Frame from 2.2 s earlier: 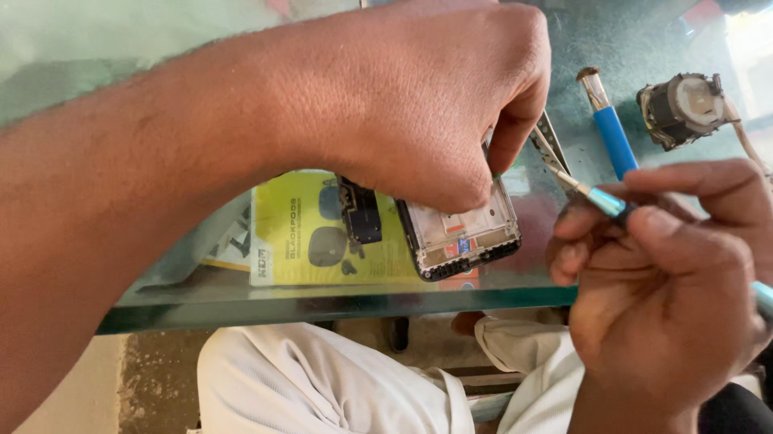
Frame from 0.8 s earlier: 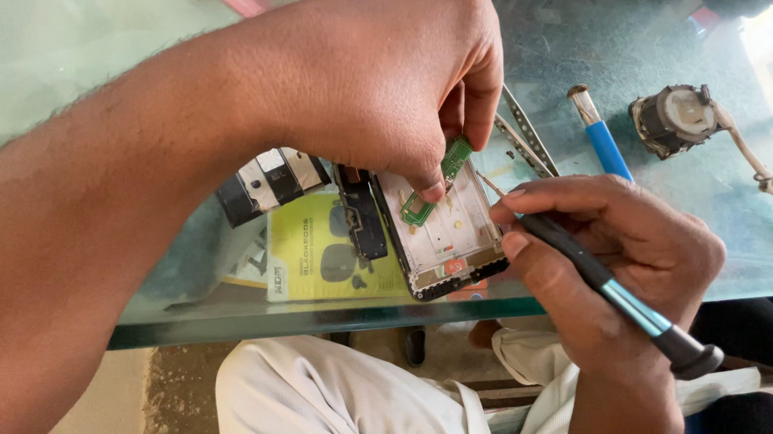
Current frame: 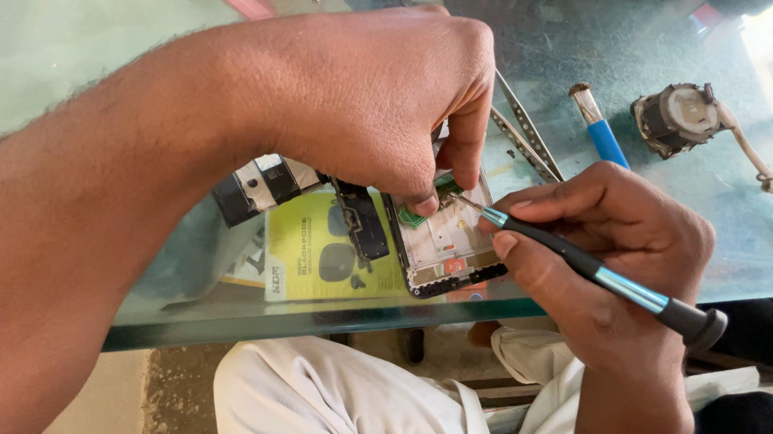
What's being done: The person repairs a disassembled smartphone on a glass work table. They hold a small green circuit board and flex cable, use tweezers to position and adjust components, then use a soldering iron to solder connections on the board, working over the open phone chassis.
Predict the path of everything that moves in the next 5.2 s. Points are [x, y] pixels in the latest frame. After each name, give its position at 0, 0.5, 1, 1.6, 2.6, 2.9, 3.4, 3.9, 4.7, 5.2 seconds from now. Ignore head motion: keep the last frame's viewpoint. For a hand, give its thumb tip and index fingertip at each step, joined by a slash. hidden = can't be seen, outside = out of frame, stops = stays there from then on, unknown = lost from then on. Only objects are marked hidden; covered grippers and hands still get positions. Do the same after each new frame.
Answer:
small green circuit board: [432, 197] [433, 197] [434, 198] [434, 200] [442, 218] [455, 198] [480, 158] [468, 129] [467, 115] [454, 124]
black and teal precision screwdriver: [594, 270] [601, 266] [625, 260] [627, 261] [678, 260] [680, 306] [565, 212] [520, 203] [525, 132] [525, 132]
perforated metal tweezers: [524, 133] [524, 133] [524, 133] [524, 133] [524, 133] [524, 133] [524, 133] [524, 133] [524, 133] [547, 97]
left hand: [413, 203]/[460, 177] [410, 188]/[458, 178] [406, 196]/[449, 169] [415, 206]/[454, 168] [427, 224]/[447, 178] [410, 190]/[421, 168] [459, 135]/[505, 131] [450, 105]/[486, 107] [464, 108]/[500, 79] [470, 128]/[482, 73]
right hand: [512, 230]/[532, 216] [518, 228]/[533, 213] [540, 226]/[549, 211] [533, 229]/[546, 215] [601, 236]/[593, 231] [600, 246]/[624, 253] [565, 200]/[555, 116] [529, 245]/[524, 228] [510, 140]/[531, 80] [483, 122]/[507, 82]

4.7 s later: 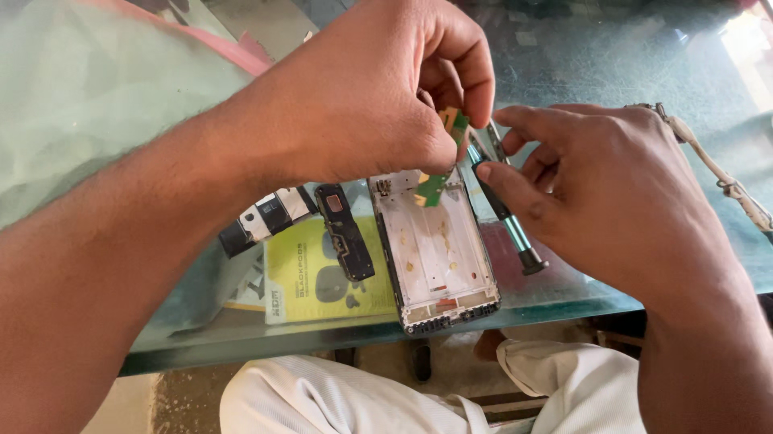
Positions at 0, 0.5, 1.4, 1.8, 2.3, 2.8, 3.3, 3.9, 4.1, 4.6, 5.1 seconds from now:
small green circuit board: [442, 159] [434, 163] [489, 98] [454, 67] [464, 94] [467, 100] [479, 107] [476, 96] stops
perforated metal tweezers: [496, 142] [510, 127] [538, 97] [530, 94] [526, 118] [528, 124] [544, 135] [540, 129] stops
left hand: [439, 154]/[467, 130] [448, 166]/[456, 119] [462, 131]/[495, 66] [457, 121]/[468, 11] [466, 138]/[484, 47] [467, 140]/[491, 53] [481, 146]/[503, 64] [486, 141]/[496, 58] [487, 139]/[498, 53] [486, 140]/[500, 56] [482, 134]/[498, 51]
right hand: [486, 173]/[501, 120] [462, 156]/[482, 121] [506, 106]/[510, 75] [514, 101]/[506, 80] [496, 131]/[495, 110] [502, 136]/[498, 119] [516, 152]/[509, 152] [510, 141]/[501, 131] [512, 144]/[502, 143] stops

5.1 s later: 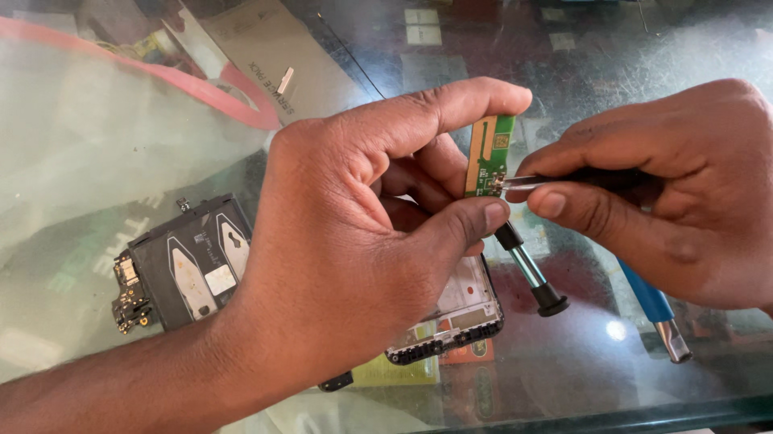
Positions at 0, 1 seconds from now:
perforated metal tweezers: [574, 180] [566, 161]
right hand: [543, 201]/[528, 185] [523, 179]/[526, 158]

